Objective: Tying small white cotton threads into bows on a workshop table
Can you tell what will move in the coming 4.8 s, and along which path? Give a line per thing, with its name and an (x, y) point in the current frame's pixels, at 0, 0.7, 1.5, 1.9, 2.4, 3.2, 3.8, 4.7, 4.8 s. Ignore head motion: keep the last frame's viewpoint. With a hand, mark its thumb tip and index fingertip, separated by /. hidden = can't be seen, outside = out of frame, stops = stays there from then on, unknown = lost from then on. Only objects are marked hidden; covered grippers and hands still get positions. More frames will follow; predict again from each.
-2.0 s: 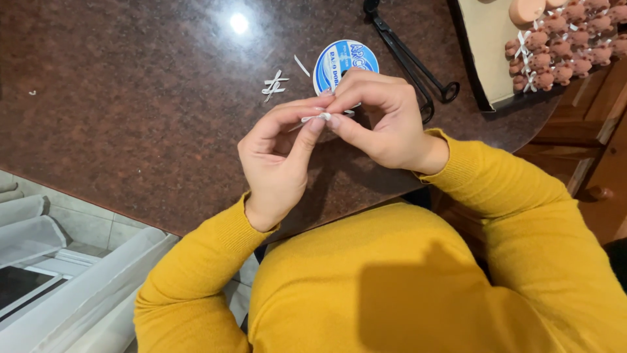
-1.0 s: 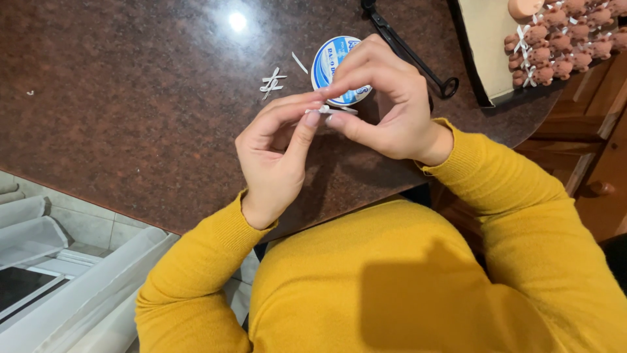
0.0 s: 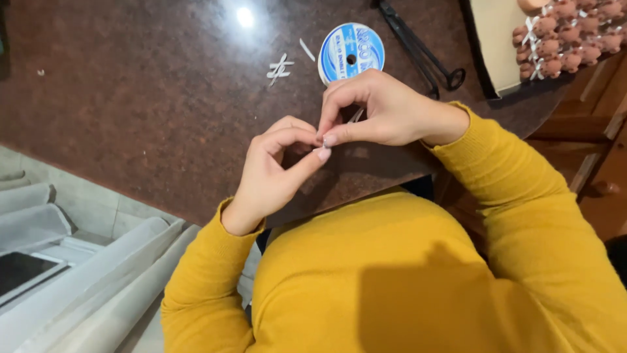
small white ribbon bow: (322, 144) (332, 147) (328, 143) (332, 147) (333, 146) (320, 147) (310, 150) stops
black wick trimmer scissors: (417, 49) (417, 49) (417, 49) (417, 49) (417, 49) (417, 49) (428, 47) (363, 173) (361, 172)
left hand: (329, 152)/(325, 144) (327, 152)/(327, 149) (326, 146)/(327, 147) (330, 155)/(331, 151) (326, 148)/(330, 148) (319, 148)/(316, 142) (309, 146)/(309, 147) (307, 145)/(303, 150) (308, 146)/(303, 151)
right hand: (322, 143)/(325, 139) (335, 141)/(341, 141) (333, 159)/(339, 161) (331, 143)/(334, 143) (338, 140)/(336, 141) (431, 89)/(440, 70) (446, 80)/(451, 74) (413, 214)/(397, 189) (411, 213)/(397, 189)

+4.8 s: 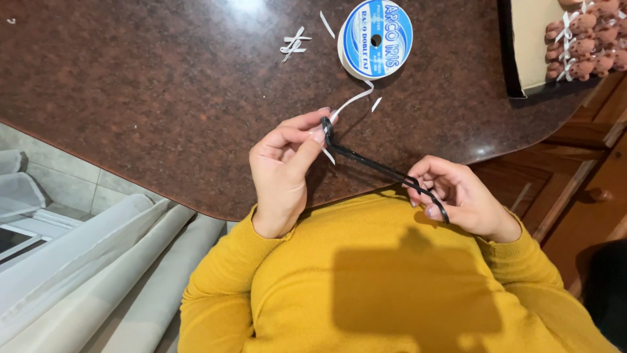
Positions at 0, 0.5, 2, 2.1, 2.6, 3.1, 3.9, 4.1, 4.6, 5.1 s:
small white ribbon bow: (322, 136) (322, 137) (311, 126) (312, 126) (317, 131) (318, 133) (297, 74) (293, 58) stops
black wick trimmer scissors: (375, 167) (372, 166) (382, 167) (383, 168) (390, 170) (385, 169) (448, 48) (451, 44) (453, 36) (463, 22)
length of thin white ribbon: hidden hidden (362, 120) (362, 120) (362, 120) (362, 120) (362, 120) (362, 120) (362, 120) (345, 87)
left hand: (322, 134)/(315, 139) (322, 134)/(315, 140) (311, 131)/(292, 106) (311, 132)/(293, 106) (315, 136)/(300, 114) (316, 139)/(301, 118) (294, 78)/(284, 69) (282, 49)/(266, 40) (326, 100)/(317, 91) (332, 100)/(328, 105)
right hand: (422, 213)/(407, 187) (411, 208)/(407, 189) (450, 211)/(419, 167) (451, 210)/(420, 168) (450, 208)/(430, 179) (432, 200)/(435, 187) (451, 107)/(476, 94) (453, 106)/(478, 93) (450, 84)/(476, 70) (390, 89)/(380, 66)

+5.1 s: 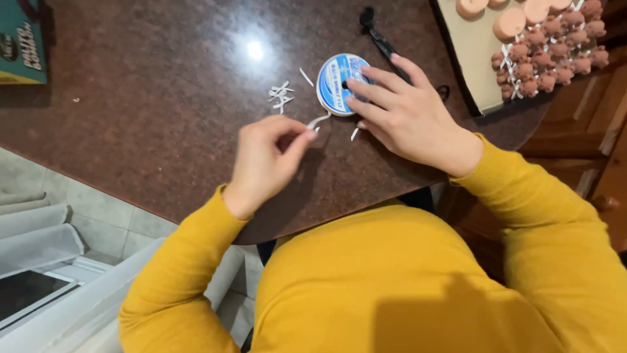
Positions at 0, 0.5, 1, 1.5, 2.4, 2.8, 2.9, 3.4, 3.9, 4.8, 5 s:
blue and white ribbon spool: (346, 84) (357, 87) (350, 96) (350, 96) (350, 96) (350, 96) (350, 96) (350, 96) (361, 102) (361, 82) (361, 82)
teal cardboard box: (18, 44) (18, 44) (18, 44) (18, 44) (18, 44) (18, 44) (18, 44) (18, 44) (18, 44) outside outside
length of thin white ribbon: (318, 120) (301, 115) (294, 118) (285, 112) (336, 163) (337, 163) (334, 159) (308, 100) (250, 22) (330, 100) (331, 98)
short white ribbon scrap: (355, 134) (355, 134) (334, 136) (329, 126) (316, 115) (299, 58) (306, 53) stops
short white ribbon scrap: (316, 130) (316, 130) (309, 135) (295, 110) (295, 110) (291, 64) (296, 62) (301, 52) stops
left hand: (312, 132)/(310, 136) (280, 136)/(279, 145) (279, 129)/(279, 133) (273, 125)/(272, 131) (329, 209)/(316, 213) (334, 211)/(320, 215) (330, 206)/(321, 208) (299, 105)/(299, 116) outside outside outside
right hand: (361, 117)/(350, 100) (377, 80)/(365, 70) (328, 169)/(314, 135) (340, 157)/(326, 129) (321, 107)/(343, 80) (305, 81)/(319, 44) (296, 57)/(305, 41) (320, 97)/(314, 104) (369, 130)/(329, 54) (346, 98)/(348, 97) (345, 97)/(346, 95)

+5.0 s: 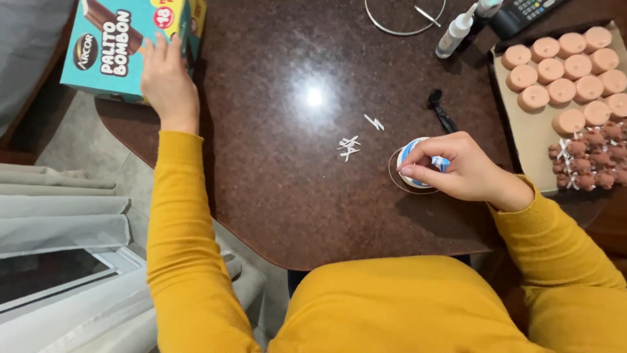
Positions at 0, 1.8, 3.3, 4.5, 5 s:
teal cardboard box: (132, 44) (247, 131) (252, 123) (286, 143) (286, 143)
length of thin white ribbon: (393, 175) hidden hidden (415, 202) (428, 155)
right hand: (404, 174)/(405, 173) (337, 174)/(332, 173) (336, 169)/(326, 171) (426, 152)/(429, 139) (451, 158)/(454, 163)

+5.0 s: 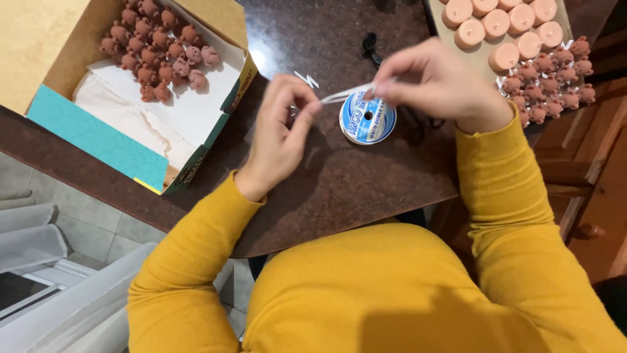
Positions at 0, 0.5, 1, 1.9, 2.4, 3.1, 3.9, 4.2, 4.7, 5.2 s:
length of thin white ribbon: (345, 94) (341, 114) (326, 111) (349, 152) (345, 152) (333, 142) (331, 127) stops
left hand: (321, 101)/(319, 103) (342, 136)/(339, 107) (327, 123)/(339, 123) (337, 158)/(338, 154) (338, 164)/(340, 152) (330, 136)/(332, 131) (325, 128)/(327, 125) (330, 133)/(329, 127) stops
right hand: (370, 95)/(373, 100) (359, 101)/(356, 115) (341, 135)/(330, 143) (355, 143)/(355, 146) (351, 149)/(348, 148) (334, 149)/(335, 136) (334, 129)/(330, 121) (335, 124)/(332, 119) (336, 114)/(334, 121) (330, 124)/(336, 135)

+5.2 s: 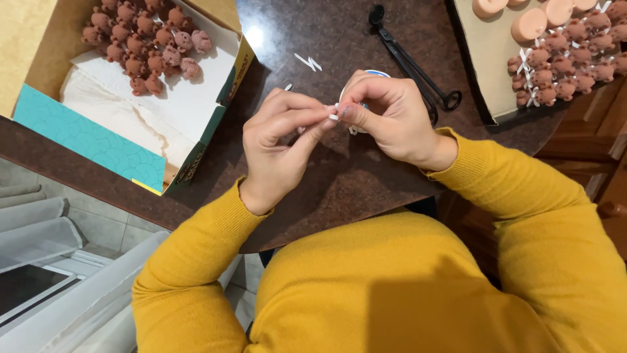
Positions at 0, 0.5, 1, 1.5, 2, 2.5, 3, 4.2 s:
length of thin white ribbon: (335, 115) (336, 130) (332, 112) (331, 106) (331, 104) (333, 113) (335, 131) (332, 129)
left hand: (338, 118)/(336, 112) (341, 129)/(333, 120) (332, 119)/(326, 112) (323, 112)/(311, 81) (324, 110)/(319, 98) (329, 118)/(325, 106) (334, 137)/(329, 130) (332, 137)/(306, 119)
right hand: (335, 107)/(341, 119) (333, 127)/(340, 129) (334, 115)/(341, 120) (340, 109)/(342, 111) (337, 111)/(332, 102) (335, 111)/(340, 116) (331, 135)/(336, 132) (332, 126)/(333, 127)

